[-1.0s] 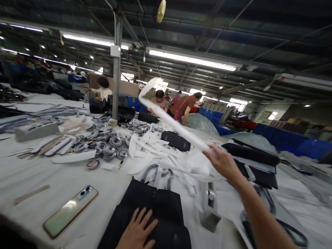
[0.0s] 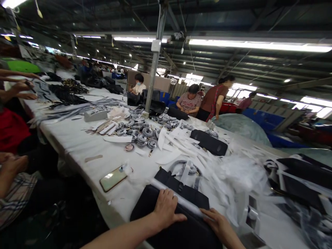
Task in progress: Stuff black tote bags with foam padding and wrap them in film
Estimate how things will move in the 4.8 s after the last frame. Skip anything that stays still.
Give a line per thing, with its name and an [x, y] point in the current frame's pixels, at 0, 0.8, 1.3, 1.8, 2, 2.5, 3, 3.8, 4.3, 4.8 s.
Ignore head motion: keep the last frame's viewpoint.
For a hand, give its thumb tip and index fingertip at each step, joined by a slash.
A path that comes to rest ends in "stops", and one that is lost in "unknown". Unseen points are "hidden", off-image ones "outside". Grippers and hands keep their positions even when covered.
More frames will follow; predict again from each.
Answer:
black tote bag: [171, 216] [174, 218] [168, 209] [169, 209] [170, 207] [170, 207] [170, 208] [172, 214] [175, 212] [172, 210]
long translucent film strip: [183, 203] [190, 210] [240, 202] [222, 183] [214, 188] [218, 190] [223, 188] [233, 199] [218, 180] [182, 210]
left hand: [188, 219]/[176, 201] [186, 215]/[179, 208] [186, 217]/[180, 211] [186, 219]/[179, 210] [186, 219]/[180, 209] [185, 217]/[180, 208] [174, 195]/[176, 189] [176, 197]/[177, 189] [184, 231]/[173, 212] [184, 228]/[174, 206]
right hand: [205, 217]/[198, 211] [202, 219]/[200, 217] [198, 179]/[200, 181] [178, 179]/[180, 180] [179, 187]/[181, 186] [178, 188]/[178, 186] [179, 187]/[177, 190] [205, 203]/[205, 198] [244, 196]/[239, 192] [180, 213]/[176, 216]

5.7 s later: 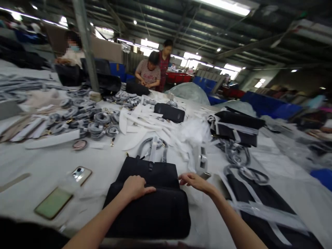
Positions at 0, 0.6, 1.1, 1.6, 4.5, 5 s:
black tote bag: [148, 199] [148, 201] [151, 202] [152, 197] [156, 186] [150, 195]
long translucent film strip: [183, 187] [208, 209] [203, 205] [101, 188] [212, 212] [212, 212]
left hand: [158, 187]/[144, 188] [157, 188]/[145, 192] [157, 186]/[144, 190] [152, 177]/[145, 182] [173, 195]/[173, 181] [169, 204]/[171, 187]
right hand: [181, 181]/[182, 184] [230, 209]/[234, 220] [170, 191]/[167, 183] [156, 187]/[151, 181] unknown

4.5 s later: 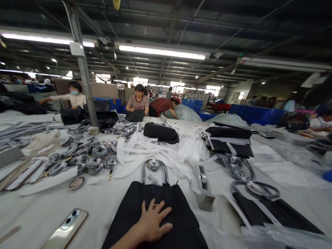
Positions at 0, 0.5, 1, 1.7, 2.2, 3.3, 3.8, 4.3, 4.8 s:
black tote bag: [155, 220] [149, 233] [153, 233] [154, 232] [152, 231] [151, 234] [147, 225] [148, 220] [148, 222]
long translucent film strip: [207, 228] [207, 228] [207, 228] [94, 240] outside [64, 237] stops
left hand: [172, 228]/[171, 210] [171, 241]/[171, 218] [121, 247]/[124, 235] [103, 236]/[101, 247] [80, 221]/[73, 230] [156, 223]/[153, 205] [154, 225]/[154, 208] stops

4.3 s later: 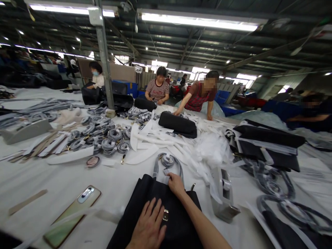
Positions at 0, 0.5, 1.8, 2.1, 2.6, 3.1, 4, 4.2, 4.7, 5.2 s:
black tote bag: [158, 220] [159, 223] [158, 220] [159, 220] [159, 231] [159, 235] [158, 240] [159, 243] [156, 240] [162, 231]
short white foam strip: [167, 176] [168, 176] [176, 172] [173, 172] [173, 184] [166, 226] [166, 236] [168, 239] [168, 228] [167, 208]
left hand: [164, 226]/[166, 208] [165, 227]/[166, 210] [165, 227]/[165, 211] [165, 226]/[166, 212] [162, 229]/[165, 212] [155, 226]/[161, 216] [151, 234]/[163, 223] [152, 230]/[161, 219] [164, 242]/[168, 220] [169, 243]/[170, 218]
right hand: [173, 180]/[166, 177] [170, 175]/[167, 170] [174, 174]/[173, 172] [169, 176]/[171, 175] [169, 190]/[171, 191] [170, 229]/[159, 219] [180, 230]/[169, 219] [168, 232]/[162, 220] [168, 231]/[162, 216] [160, 213]/[159, 202]

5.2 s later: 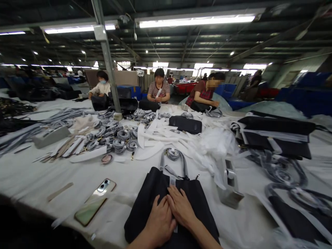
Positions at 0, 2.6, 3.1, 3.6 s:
long translucent film strip: [101, 199] [101, 199] [101, 199] [116, 190]
left hand: [178, 219]/[177, 200] [62, 215]/[66, 222] outside [105, 193]/[109, 201]

